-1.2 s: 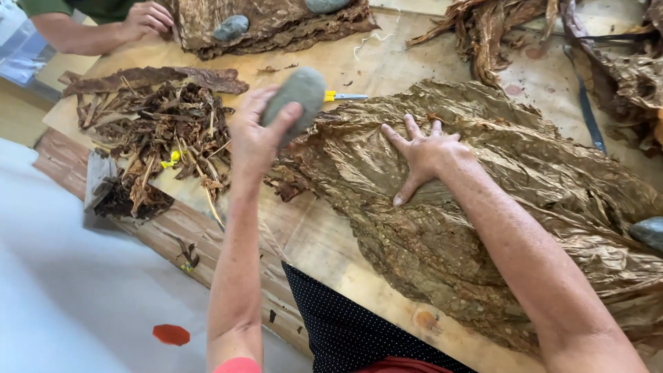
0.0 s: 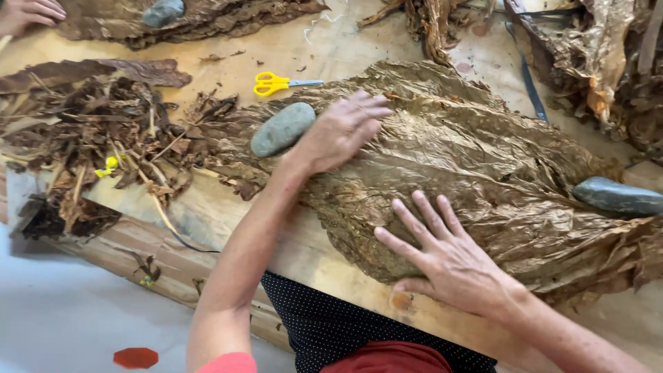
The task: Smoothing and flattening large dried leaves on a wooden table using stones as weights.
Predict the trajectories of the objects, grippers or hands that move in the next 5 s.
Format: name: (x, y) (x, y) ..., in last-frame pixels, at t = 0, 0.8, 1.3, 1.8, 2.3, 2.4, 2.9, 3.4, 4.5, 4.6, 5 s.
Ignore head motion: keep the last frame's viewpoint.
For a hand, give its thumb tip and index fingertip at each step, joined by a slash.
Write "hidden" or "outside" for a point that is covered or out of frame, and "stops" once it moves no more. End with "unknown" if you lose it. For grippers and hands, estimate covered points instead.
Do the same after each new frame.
large dried tobacco leaf: (430, 174) (435, 187) (432, 190) (422, 171) (423, 178) (420, 176) (428, 180) (425, 180) (431, 177) stops
left hand: (378, 125)/(392, 113) (470, 123)/(483, 118) (461, 201)/(464, 181) (403, 241)/(404, 230) (366, 257)/(381, 253) (370, 253)/(380, 249) (446, 276)/(442, 275) (433, 298)/(443, 295) (319, 211)/(337, 203) (318, 213)/(332, 207) (327, 224)/(329, 209)
right hand: (393, 290)/(377, 230) (458, 289)/(452, 256) (495, 276)/(493, 269) (455, 242)/(452, 233) (492, 268)/(493, 264) (502, 272)/(503, 255) (528, 288)/(525, 281) (521, 312)/(515, 301) (412, 290)/(386, 250) stops

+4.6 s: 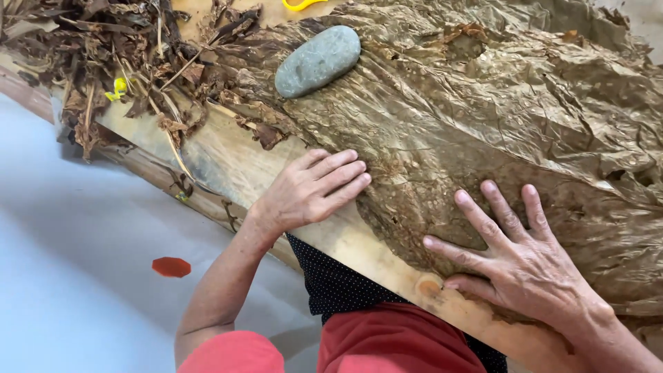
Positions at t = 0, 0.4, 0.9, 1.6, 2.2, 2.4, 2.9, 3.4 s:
large dried tobacco leaf: (502, 153) (517, 155) (527, 161) (574, 182) (573, 190) (566, 186) (575, 194) (567, 193)
left hand: (350, 183)/(368, 177) (359, 203)/(364, 186) (423, 217)/(453, 137) outside/(648, 80) outside outside/(653, 47) outside/(653, 39) outside
right hand: (447, 285)/(427, 241) (448, 293)/(427, 246) (461, 318)/(441, 274) (471, 331)/(453, 288) (469, 335)/(448, 288) (472, 339)/(450, 290) (468, 333)/(447, 294) (473, 336)/(453, 295)

